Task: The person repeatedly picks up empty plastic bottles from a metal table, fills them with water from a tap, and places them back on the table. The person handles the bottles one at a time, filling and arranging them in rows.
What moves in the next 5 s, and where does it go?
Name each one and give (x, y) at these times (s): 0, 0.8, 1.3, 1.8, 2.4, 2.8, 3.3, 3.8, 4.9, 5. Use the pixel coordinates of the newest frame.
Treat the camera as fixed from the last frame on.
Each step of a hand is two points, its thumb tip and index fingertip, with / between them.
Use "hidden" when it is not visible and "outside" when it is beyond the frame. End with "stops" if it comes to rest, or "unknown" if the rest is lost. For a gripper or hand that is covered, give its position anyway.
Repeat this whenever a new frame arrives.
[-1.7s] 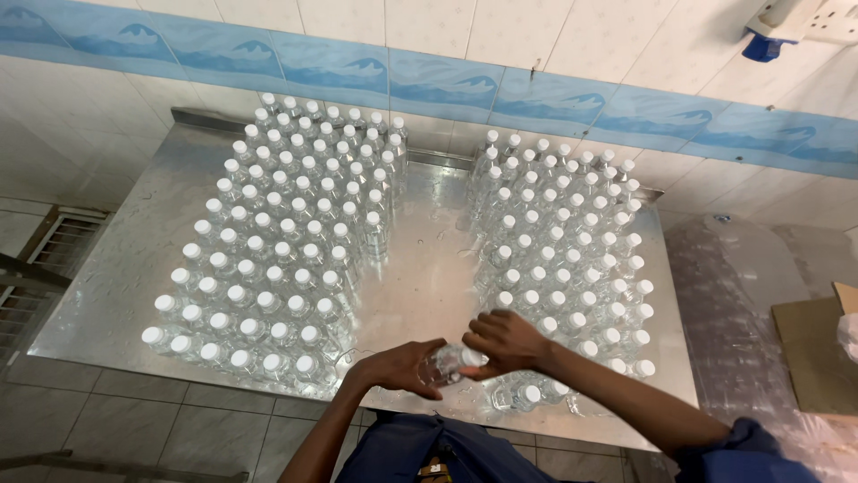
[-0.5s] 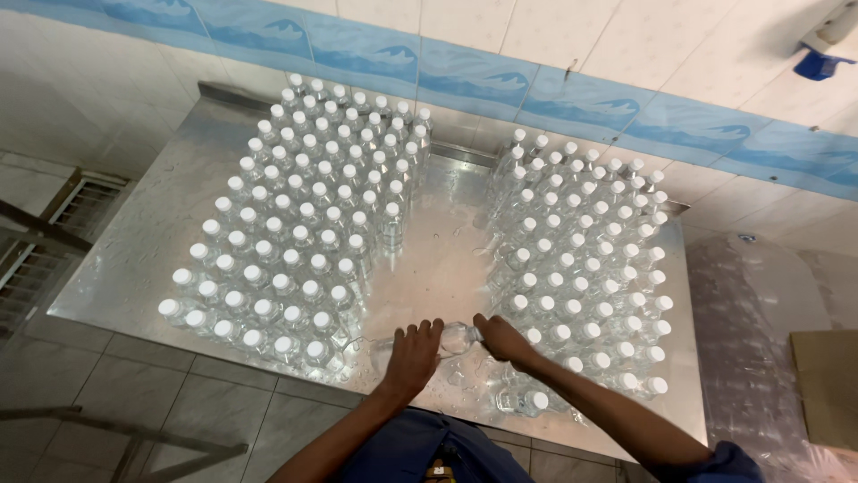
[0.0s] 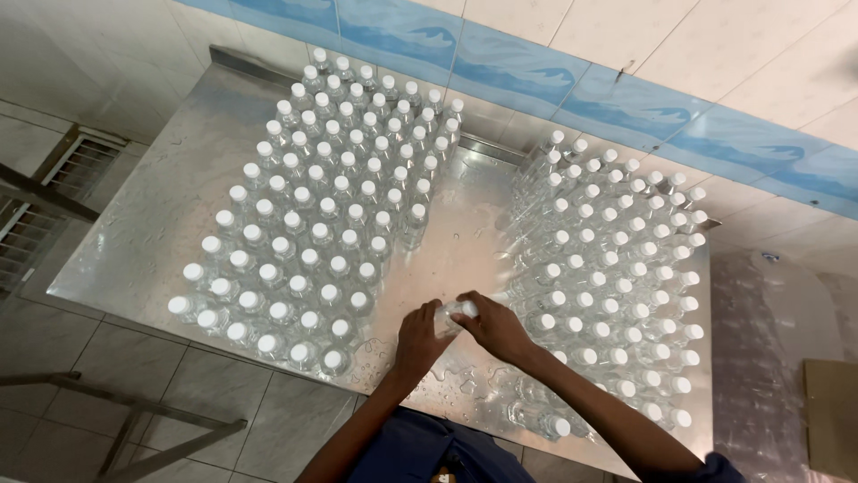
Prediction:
clear plastic bottle with white cap: (448, 319) (404, 248) stops
clear plastic bottle with white cap: (534, 276) (534, 276) (529, 281) (486, 321) (448, 316) (449, 318) (450, 315) (455, 315) (443, 321) (445, 323)
left hand: (461, 335)/(443, 308) (432, 353)/(416, 321) (450, 366)/(441, 332) (494, 368)/(472, 300) (463, 345)/(440, 319) (460, 344)/(441, 322) (457, 346)/(443, 321) (478, 350)/(452, 303) (447, 351)/(433, 326) (447, 354)/(435, 327)
right hand: (455, 322)/(462, 308) (400, 264)/(410, 236) (534, 291)/(542, 276) (503, 328)/(504, 305) (548, 354)/(544, 339) (534, 358)/(527, 345) (521, 357)/(514, 346) (523, 365)/(517, 355) (500, 363)/(498, 351) (495, 358)/(494, 346)

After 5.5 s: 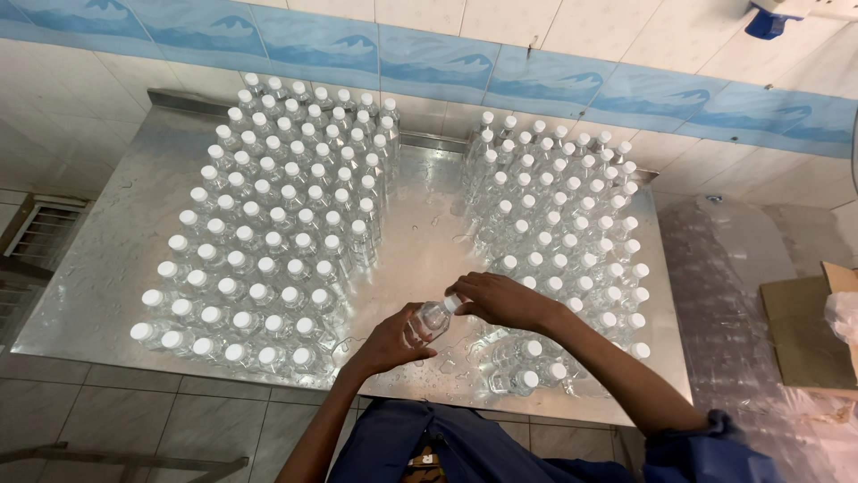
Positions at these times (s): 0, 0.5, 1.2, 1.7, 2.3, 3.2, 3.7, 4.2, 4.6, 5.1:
clear plastic bottle with white cap: (426, 325) (437, 347) (433, 372) (423, 350) (423, 342) (363, 275) stops
clear plastic bottle with white cap: (480, 153) (480, 153) (480, 153) (480, 153) (480, 153) (480, 153) (480, 153) (455, 175) (446, 298) (423, 326)
left hand: (439, 363)/(430, 319) (441, 382)/(447, 342) (440, 408)/(462, 365) (429, 354)/(444, 335) (433, 367)/(428, 325) (384, 303)/(362, 292) (396, 336)/(399, 332) (408, 327)/(410, 321) (471, 333)/(461, 283) (448, 346)/(429, 342)
right hand: (456, 322)/(461, 310) (459, 362)/(466, 330) (464, 363)/(479, 350) (465, 353)/(484, 361) (455, 324)/(459, 324) (357, 287)/(353, 265) (468, 139)/(488, 121) (446, 180)/(451, 167) (445, 274)/(445, 265) (508, 311)/(505, 301)

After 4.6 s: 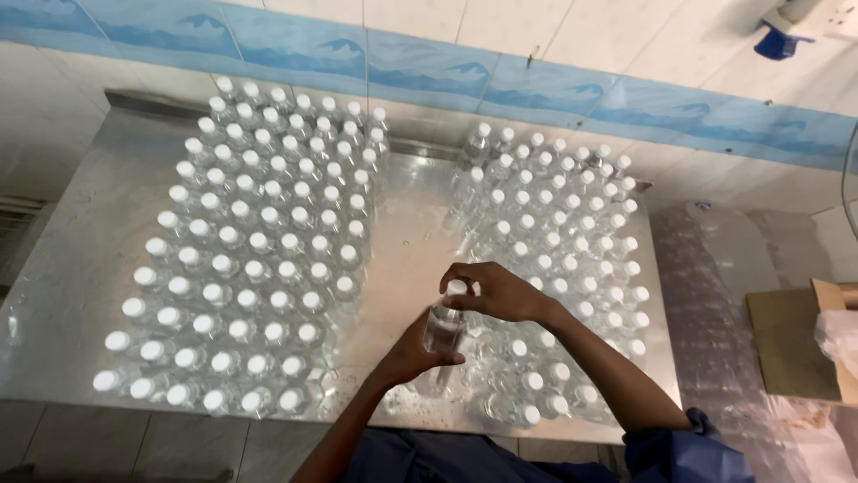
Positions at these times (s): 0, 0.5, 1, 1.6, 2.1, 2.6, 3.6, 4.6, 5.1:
clear plastic bottle with white cap: (444, 329) (417, 346) (417, 341) (416, 337) (409, 333) (429, 353) (428, 381) (418, 415) (404, 362)
left hand: (471, 369)/(458, 310) (444, 371)/(423, 363) (444, 370)/(429, 359) (436, 366)/(424, 355) (441, 362)/(414, 333) (453, 380)/(433, 337) (434, 406)/(431, 366) (436, 448)/(436, 389) (409, 372)/(413, 344)
right hand: (446, 312)/(444, 299) (511, 346)/(506, 331) (496, 352)/(489, 342) (489, 358)/(483, 350) (489, 366)/(484, 355) (470, 361)/(455, 341) (453, 370)/(480, 375) (449, 396)/(464, 384) (434, 341)/(454, 364)

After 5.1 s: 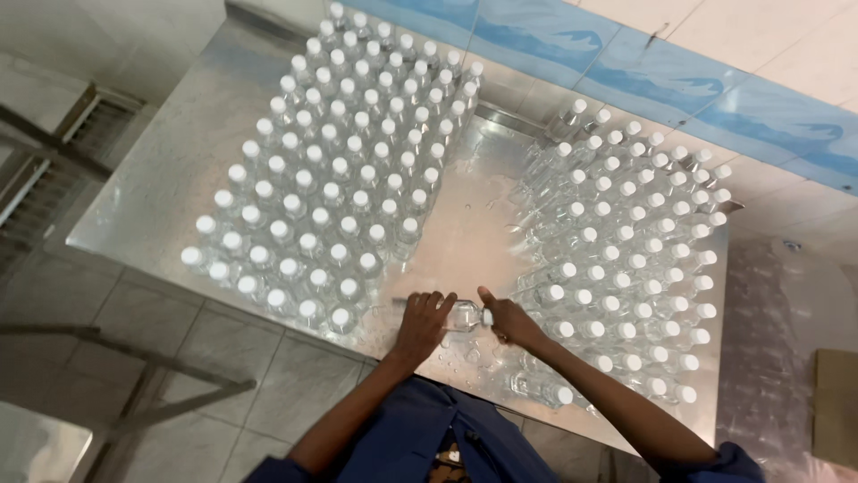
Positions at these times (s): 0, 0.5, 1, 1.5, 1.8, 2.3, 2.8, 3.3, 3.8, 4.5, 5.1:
clear plastic bottle with white cap: (445, 314) (445, 311) (403, 277) (399, 260) stops
clear plastic bottle with white cap: (547, 165) (547, 165) (547, 165) (536, 170) (539, 170) (503, 266) (463, 288) (450, 300) (463, 291) (484, 311) (489, 325)
left hand: (446, 326)/(457, 300) (450, 332)/(449, 299) (421, 297)/(396, 291) (406, 296)/(395, 284) (418, 303)/(417, 297) (513, 317)/(490, 250) (482, 317)/(467, 306) (467, 321)/(454, 313) (490, 328)/(468, 299) (504, 352)/(492, 306) (500, 365)/(495, 320)
right hand: (478, 303)/(492, 330) (475, 311)/(474, 300) (397, 287)/(400, 267) (523, 173)/(533, 151) (542, 171)/(550, 155) (525, 270)/(521, 245) (546, 325)/(546, 301) (540, 357)/(536, 337) (535, 354)/(529, 334) (522, 320)/(508, 297) (512, 345)/(518, 304)

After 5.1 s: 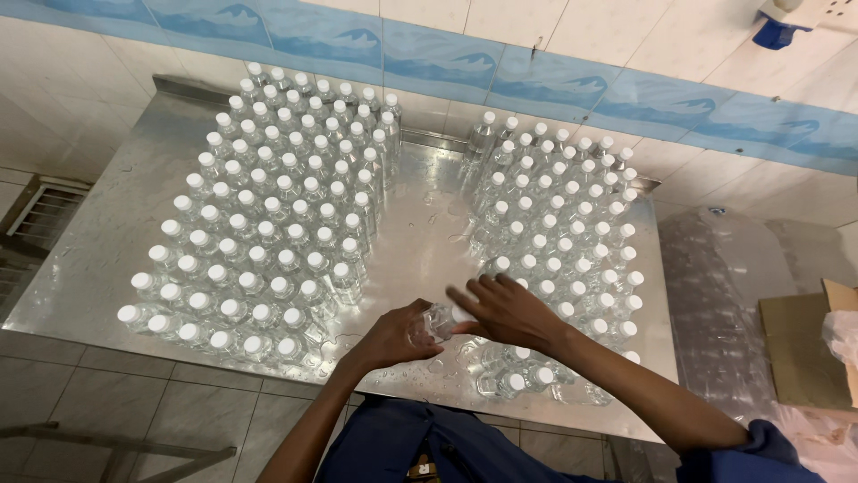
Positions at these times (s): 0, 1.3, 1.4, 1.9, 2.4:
clear plastic bottle with white cap: (433, 326) (424, 372) (423, 372) (395, 341) (358, 325)
left hand: (446, 361)/(439, 320) (433, 406)/(450, 368) (436, 404)/(447, 375) (409, 346)/(413, 325) (380, 334)/(350, 321)
right hand: (455, 340)/(456, 301) (453, 380)/(469, 347) (454, 361)/(469, 348) (431, 333)/(448, 356) (353, 333)/(362, 320)

